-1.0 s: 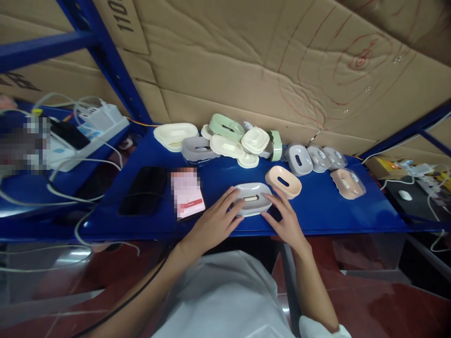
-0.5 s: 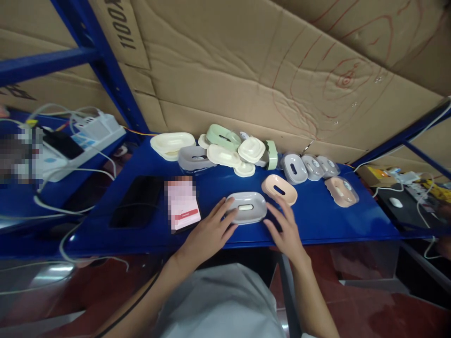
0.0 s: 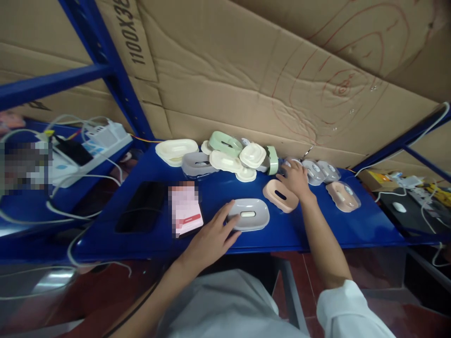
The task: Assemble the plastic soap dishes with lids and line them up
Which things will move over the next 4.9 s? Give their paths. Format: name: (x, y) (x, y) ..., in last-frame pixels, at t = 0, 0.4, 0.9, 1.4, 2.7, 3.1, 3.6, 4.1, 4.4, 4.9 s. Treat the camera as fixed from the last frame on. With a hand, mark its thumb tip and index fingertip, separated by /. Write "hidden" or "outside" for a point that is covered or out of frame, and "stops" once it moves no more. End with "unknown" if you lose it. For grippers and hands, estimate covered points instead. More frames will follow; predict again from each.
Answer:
grey soap dish with cream base: (248, 214) (248, 212) (251, 217) (247, 217) (264, 227) (318, 216) (324, 197) stops
clear lid with sticker: (291, 170) (291, 167) (253, 208) (247, 212) (264, 224) (318, 213) (324, 194) stops
peach slotted soap dish: (280, 195) (280, 195) (280, 195) (280, 195) (280, 195) (280, 195) (277, 192) (254, 195) (254, 196) (250, 196)
grey slotted soap dish: (297, 174) (297, 174) (297, 174) (297, 174) (297, 174) (297, 174) (297, 174) (299, 186) (292, 195) (294, 196)
right hand: (280, 172)/(280, 169) (298, 165)/(295, 167) (277, 200)/(276, 187) (252, 232)/(248, 210) (268, 246)/(268, 224) (313, 225)/(327, 211) (279, 210)/(275, 196) (298, 198)/(296, 195) (300, 204)/(294, 198) (255, 165)/(256, 157)

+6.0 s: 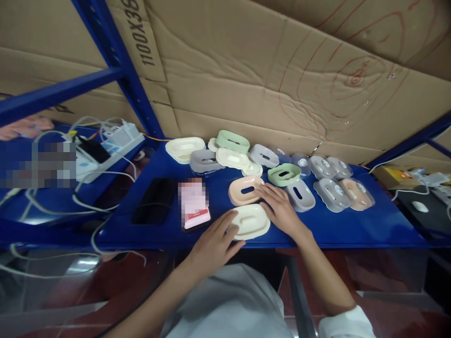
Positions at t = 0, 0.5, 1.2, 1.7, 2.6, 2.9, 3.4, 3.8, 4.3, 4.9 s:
peach slotted soap dish: (247, 190) (251, 212) (254, 211) (244, 219) (249, 224) (254, 216) (252, 219) (251, 218) (252, 220) (262, 220)
green slotted soap dish: (284, 175) (284, 175) (284, 174) (271, 202) (258, 205) (267, 189) stops
clear lid with sticker: (282, 155) (282, 155) (282, 155) (282, 155) (282, 155) (282, 155) (285, 159) (287, 184) (252, 217) (266, 218)
left hand: (242, 242)/(240, 231) (241, 231)/(249, 215) (242, 229)/(247, 218) (242, 231)/(242, 207) (243, 231)/(245, 211) (241, 232)/(246, 221) (237, 236)/(244, 225) (237, 234)/(245, 218) (237, 233)/(241, 208) (239, 236)/(248, 219)
right hand: (263, 204)/(255, 194) (264, 233)/(254, 224) (281, 189)/(280, 180) (291, 212)/(293, 203) (275, 217)/(274, 205) (280, 186)/(275, 183) (283, 160)/(281, 152) (289, 196)/(290, 181) (259, 236)/(251, 225) (280, 230)/(277, 224)

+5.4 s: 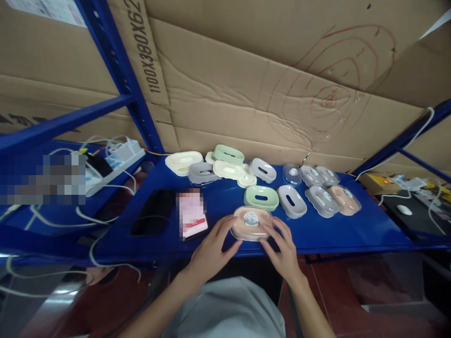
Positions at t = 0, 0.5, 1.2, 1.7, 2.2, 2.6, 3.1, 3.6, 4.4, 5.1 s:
peach slotted soap dish: (252, 224) (252, 227) (255, 229) (255, 232) (255, 234) (256, 234) (254, 232) (258, 235) (297, 176) (294, 179)
grey slotted soap dish: (292, 201) (292, 201) (283, 189) (280, 191) (275, 191) stops
clear lid with sticker: (252, 221) (252, 224) (255, 227) (255, 230) (256, 232) (256, 232) (254, 229) (258, 231) (297, 173) (295, 176)
clear lid with sticker: (292, 175) (292, 175) (291, 172) (285, 174) (278, 172) (276, 172) stops
left hand: (236, 239)/(239, 220) (238, 241)/(238, 225) (248, 245)/(253, 220) (247, 251)/(254, 224) (248, 251)/(256, 223) (247, 252)/(256, 223) (248, 253)/(257, 224) (249, 251)/(254, 216) (246, 241)/(253, 222) (245, 240)/(253, 229)
right hand: (265, 240)/(264, 225) (289, 223)/(291, 208) (282, 179)/(288, 174) (284, 179)/(285, 176) (285, 176)/(282, 174) (287, 175)/(283, 172) (261, 255)/(260, 222) (263, 257)/(265, 230) (291, 179)/(302, 170) (294, 182)/(300, 173)

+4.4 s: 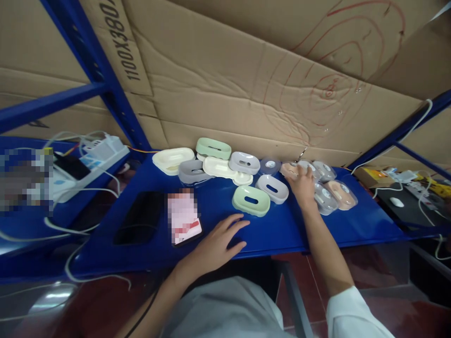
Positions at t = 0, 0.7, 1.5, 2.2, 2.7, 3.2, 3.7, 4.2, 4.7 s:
left hand: (241, 242)/(249, 223) (241, 241)/(248, 229) (241, 241)/(248, 231) stops
right hand: (287, 175)/(298, 165) (290, 178)/(296, 169) (286, 177)/(291, 166) (289, 176)/(291, 167) (288, 174)/(289, 166) (287, 174)/(289, 166) (283, 170)/(290, 160) (280, 163)/(287, 157) (282, 169)/(286, 161)

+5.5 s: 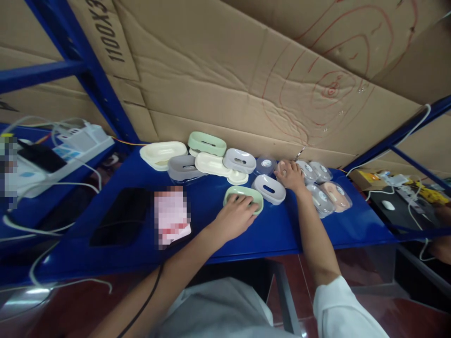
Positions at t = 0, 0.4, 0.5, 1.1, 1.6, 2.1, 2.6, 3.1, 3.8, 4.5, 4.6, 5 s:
green slotted soap dish: (244, 199) (237, 210) (235, 219) (229, 218) (231, 218) (233, 220) (222, 210) (222, 211) (233, 221) (231, 221) (230, 223) (233, 224)
grey slotted soap dish: (269, 189) (269, 189) (270, 193) (261, 199) stops
grey slotted soap dish: (240, 161) (240, 161) (240, 161) (239, 161) (250, 176) (262, 194) (258, 180) stops
cream soap dish base: (211, 164) (211, 164) (211, 164) (211, 164) (211, 164) (211, 164) (212, 164) (230, 233) (234, 237) hidden hidden hidden
clear lid with sticker: hidden hidden hidden hidden (237, 161) (237, 161) (237, 161) (237, 161) (237, 161) (243, 153) (244, 168) (232, 220)
left hand: (255, 215)/(257, 209) (232, 226)/(239, 222) (231, 232)/(236, 227) (230, 234)/(233, 228) (226, 235)/(233, 219) (230, 238)/(233, 230) (217, 231)/(221, 224) (217, 232)/(221, 226) (230, 241)/(231, 237) (228, 238)/(232, 229) (228, 238)/(232, 223) (228, 238)/(230, 209)
right hand: (278, 171)/(285, 160) (267, 207)/(267, 188) (268, 212)/(265, 197) (246, 177)/(240, 167) (256, 196)/(248, 182) (270, 210)/(266, 198) (225, 177)/(222, 171) (247, 239)/(241, 234) (249, 236)/(241, 222) (243, 166)/(244, 151) (247, 184)/(247, 166) (246, 239)/(237, 219)

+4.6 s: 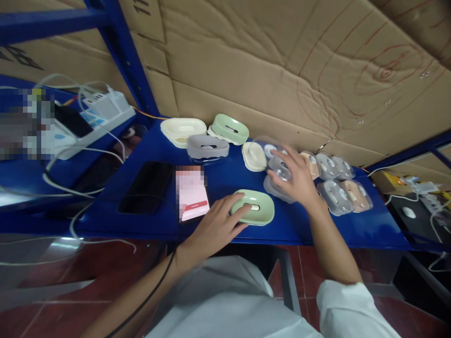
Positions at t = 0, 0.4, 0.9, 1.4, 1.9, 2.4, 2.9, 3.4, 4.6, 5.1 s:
green slotted soap dish: (252, 207) (255, 209) (274, 224) (317, 205) (314, 196) (313, 195) (319, 198) stops
grey slotted soap dish: (278, 190) (278, 190) (278, 190) (278, 190) (278, 190) (278, 190) (278, 190) (267, 198) (247, 190) (244, 170)
grey slotted soap dish: (279, 169) (279, 169) (279, 169) (279, 169) (279, 169) (279, 169) (279, 169) (279, 169) (300, 194) (299, 214)
cream soap dish base: (254, 156) (254, 156) (254, 156) (254, 156) (254, 156) (254, 156) (254, 156) (254, 156) (270, 183) (273, 209)
clear lid with sticker: (272, 154) (255, 205) (275, 220) (318, 203) (315, 193) (313, 192) (320, 194) stops
left hand: (245, 221)/(251, 208) (245, 221)/(251, 194) (248, 228)/(256, 206) (247, 225)/(249, 215) (247, 224)/(250, 217) (247, 225)/(248, 219) (247, 225)/(248, 219) (246, 224)/(256, 211) (230, 192)/(239, 179) (245, 204)/(257, 198)
right hand: (269, 171)/(271, 152) (262, 224)/(255, 205) (273, 243)/(275, 220) (307, 215)/(322, 202) (303, 203)/(319, 192) (305, 204)/(315, 192) (291, 208)/(294, 191) (278, 214)/(272, 203) (270, 200)/(266, 193) (282, 231)/(280, 213)

